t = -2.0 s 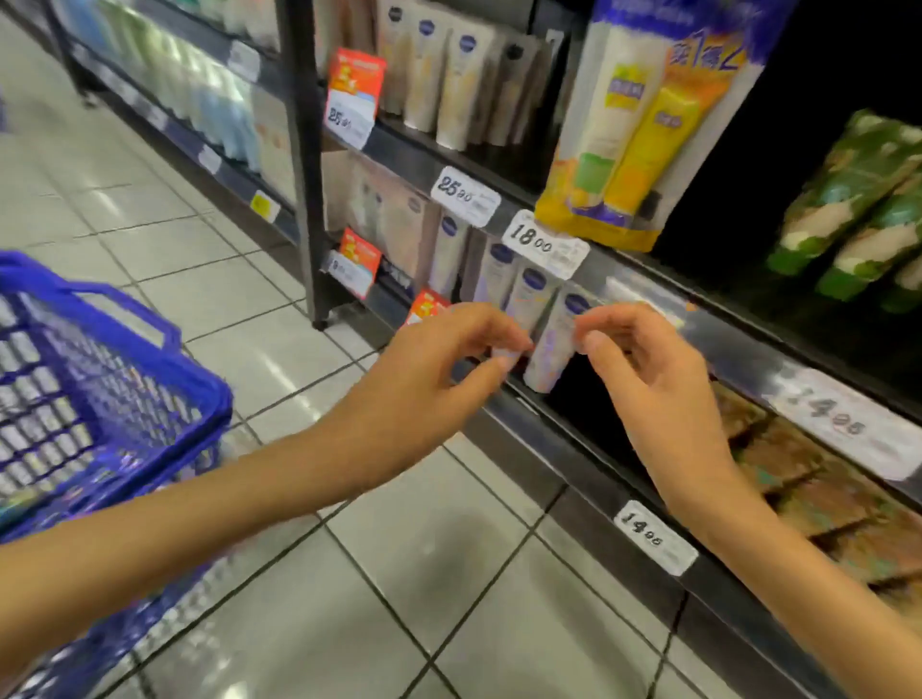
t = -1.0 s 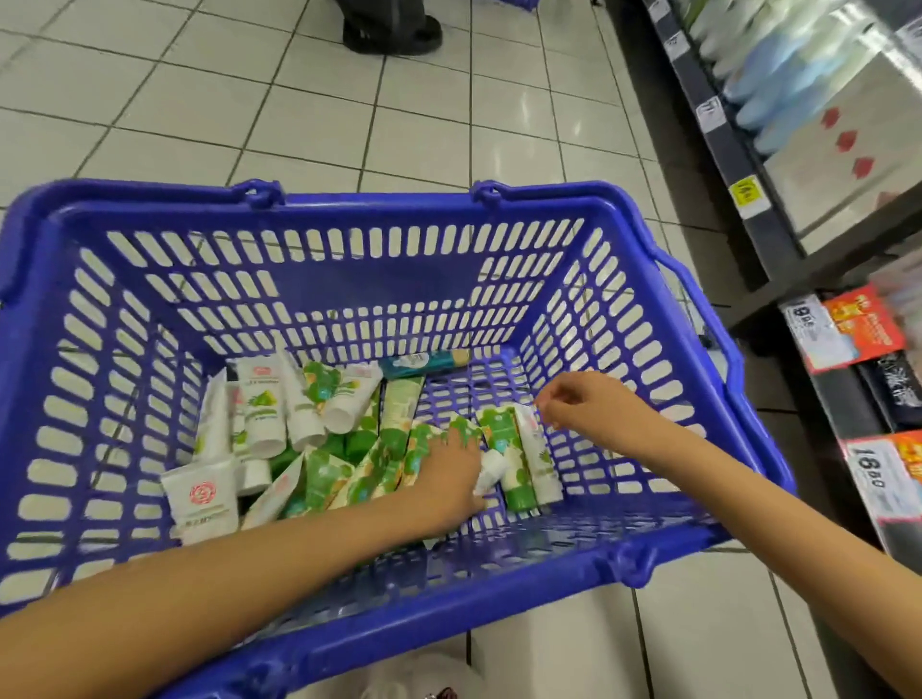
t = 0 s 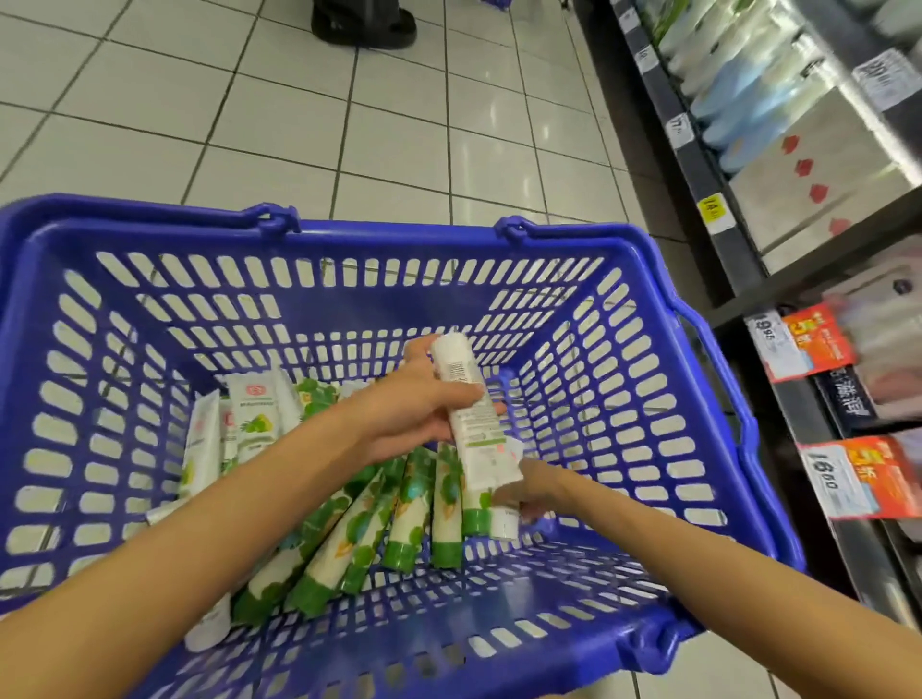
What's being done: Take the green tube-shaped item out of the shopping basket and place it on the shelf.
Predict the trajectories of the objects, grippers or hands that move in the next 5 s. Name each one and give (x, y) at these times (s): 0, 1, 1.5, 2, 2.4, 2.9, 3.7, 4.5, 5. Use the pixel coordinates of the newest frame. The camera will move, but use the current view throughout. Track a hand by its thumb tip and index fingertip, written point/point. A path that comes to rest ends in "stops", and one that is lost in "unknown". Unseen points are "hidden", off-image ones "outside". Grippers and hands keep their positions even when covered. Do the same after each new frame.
white tube with olive print: (473, 411) outside hidden hidden hidden hidden outside outside outside
white tube with olive print: (506, 507) outside hidden hidden hidden hidden hidden hidden hidden
left hand: (481, 396)/(458, 334) outside unknown
right hand: (491, 502)/(499, 499) outside outside unknown

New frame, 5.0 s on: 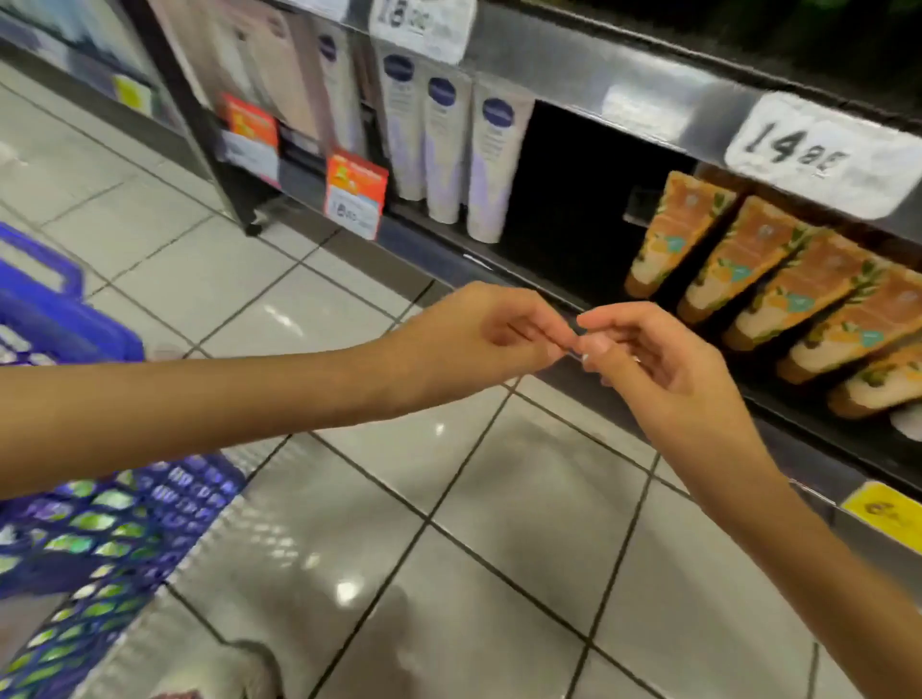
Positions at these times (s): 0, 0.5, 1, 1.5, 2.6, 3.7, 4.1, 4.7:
green patterned tube: (67, 545) (67, 545) (115, 531) (3, 543) outside outside outside outside
green patterned tube: (91, 503) (91, 503) (91, 503) (112, 498) outside outside outside outside
left hand: (561, 354)/(585, 349) outside (142, 523)/(133, 542) (38, 535)/(52, 538) outside outside outside outside
right hand: (584, 341)/(572, 326) outside (53, 474)/(108, 469) (135, 500)/(141, 490) outside outside outside outside

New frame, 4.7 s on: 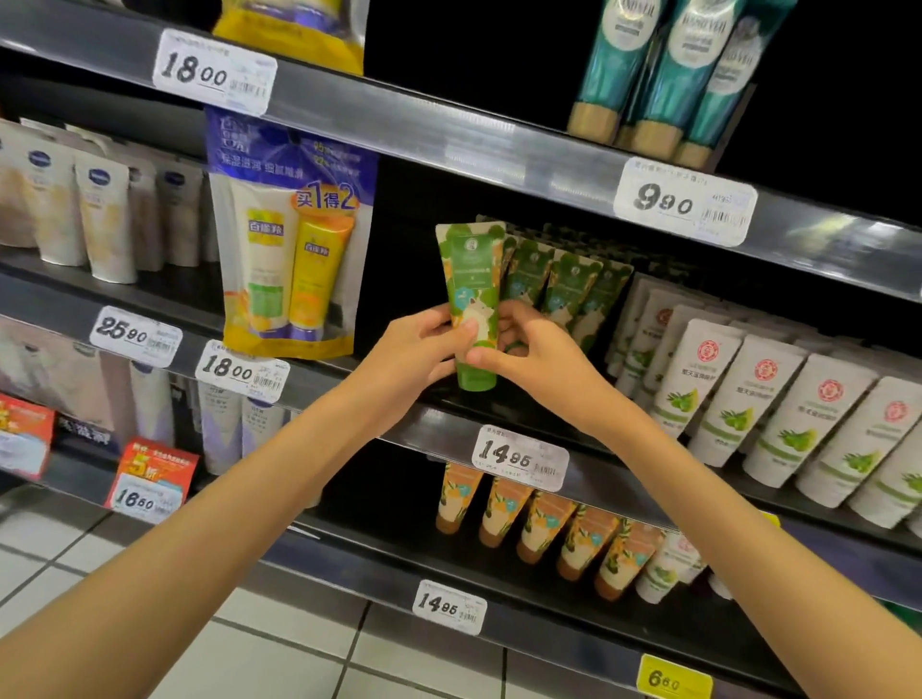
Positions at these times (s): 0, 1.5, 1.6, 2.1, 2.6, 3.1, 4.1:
green patterned tube: (474, 303) (594, 312) stops
left hand: (476, 325)/(485, 306) (415, 357)/(431, 342) (385, 357)/(403, 340) unknown
right hand: (459, 348)/(472, 316) (550, 340)/(575, 345) (485, 331)/(493, 314) outside outside outside outside

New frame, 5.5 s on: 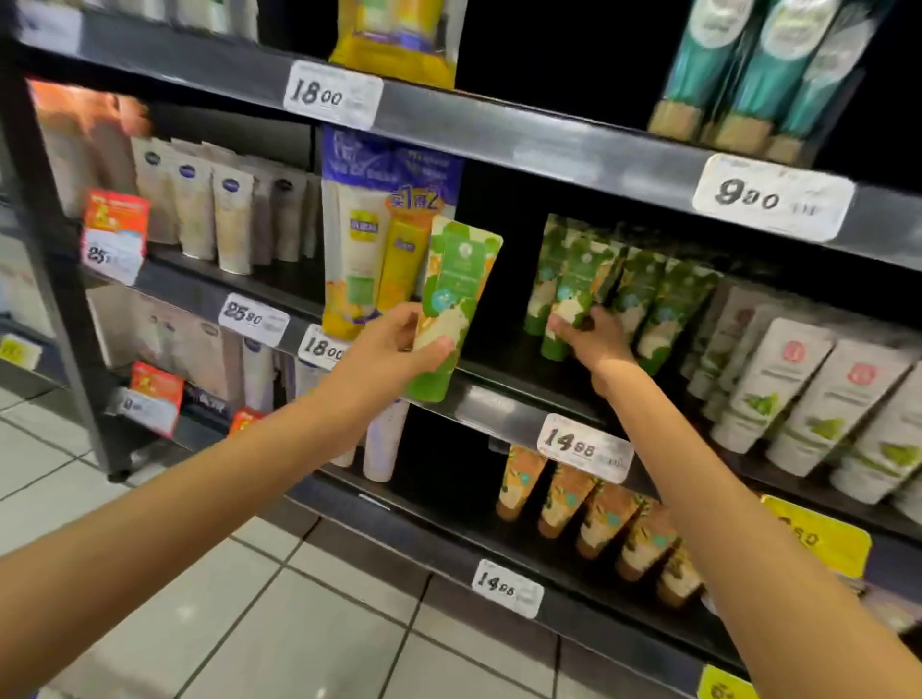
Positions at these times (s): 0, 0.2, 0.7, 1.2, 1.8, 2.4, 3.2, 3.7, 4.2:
green patterned tube: (449, 310) (471, 281) (477, 297) (481, 296) (638, 287) (598, 300) hidden hidden hidden
green patterned tube: (576, 298) (572, 291) (555, 285) (543, 287) stops
left hand: (453, 336)/(457, 316) (480, 308)/(478, 290) (487, 319)/(483, 308) (487, 317)/(492, 307) (491, 325)/(504, 314) (482, 332)/(490, 326) outside outside outside
right hand: (546, 318)/(565, 310) (535, 338)/(557, 324) (525, 332)/(545, 317) (528, 273)/(528, 279) (593, 320)/(611, 305) (565, 336)/(594, 326) (8, 526)/outside outside outside

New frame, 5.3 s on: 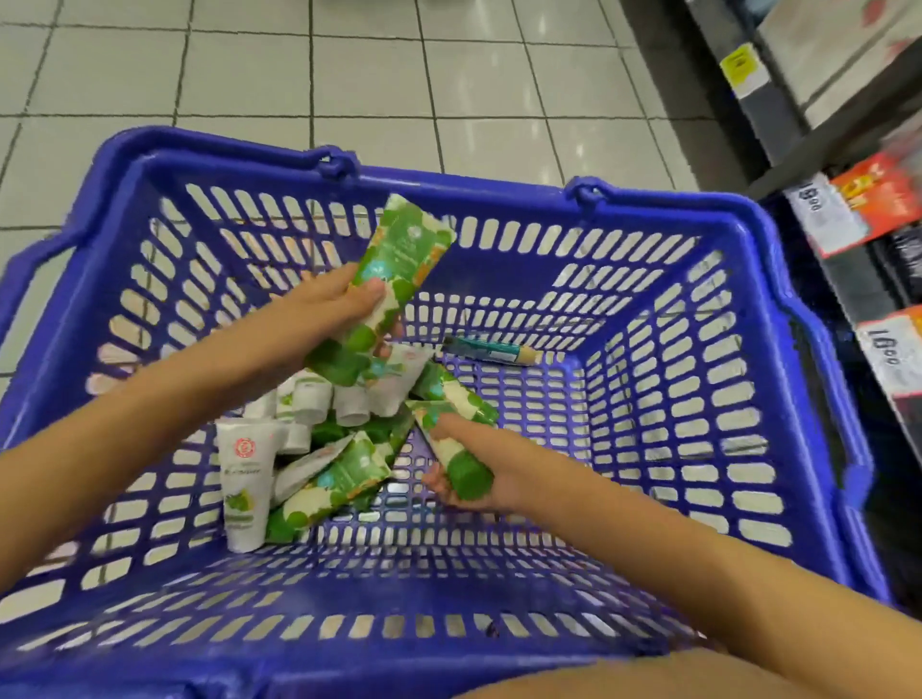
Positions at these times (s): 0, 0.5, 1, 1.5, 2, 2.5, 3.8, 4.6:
green patterned tube: (383, 288) outside hidden hidden hidden hidden hidden hidden
green patterned tube: (451, 450) outside hidden hidden hidden hidden hidden hidden
left hand: (388, 286)/(411, 289) outside unknown
right hand: (423, 431)/(432, 446) outside unknown

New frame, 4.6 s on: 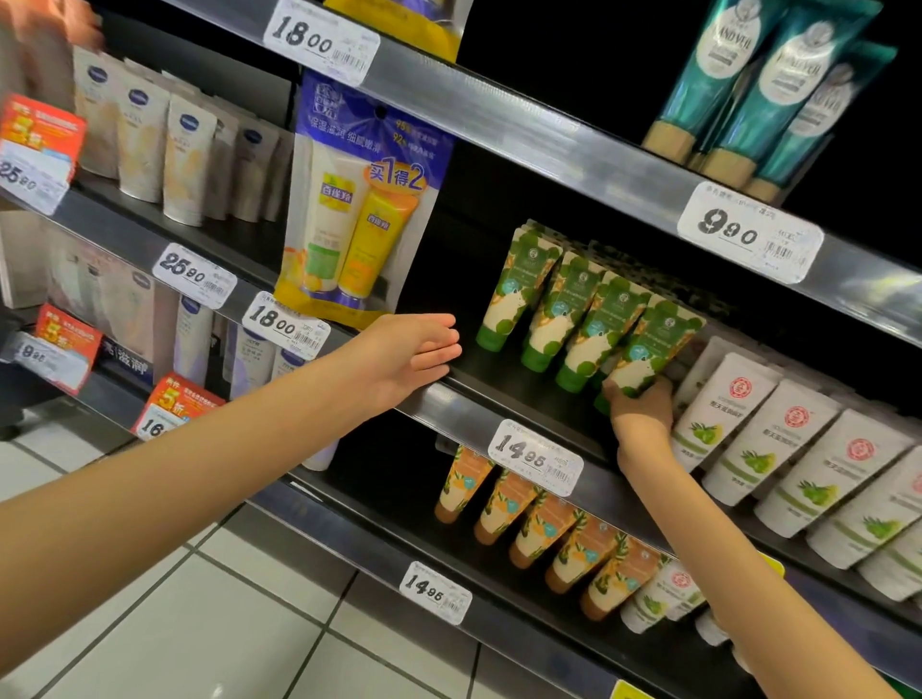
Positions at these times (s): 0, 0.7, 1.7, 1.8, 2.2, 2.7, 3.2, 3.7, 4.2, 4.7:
green patterned tube: hidden hidden outside outside outside outside outside (367, 217) (484, 235) (621, 158)
teal tube with gold cap: hidden outside outside outside outside outside outside (441, 239) (555, 267) (779, 131)
left hand: (452, 338)/(451, 318) (322, 336)/(341, 331) outside unknown
right hand: (609, 376)/(639, 374) (344, 376)/(320, 366) outside outside outside outside outside (417, 271)/(402, 246) (540, 297)/(514, 271) (712, 210)/(718, 172)

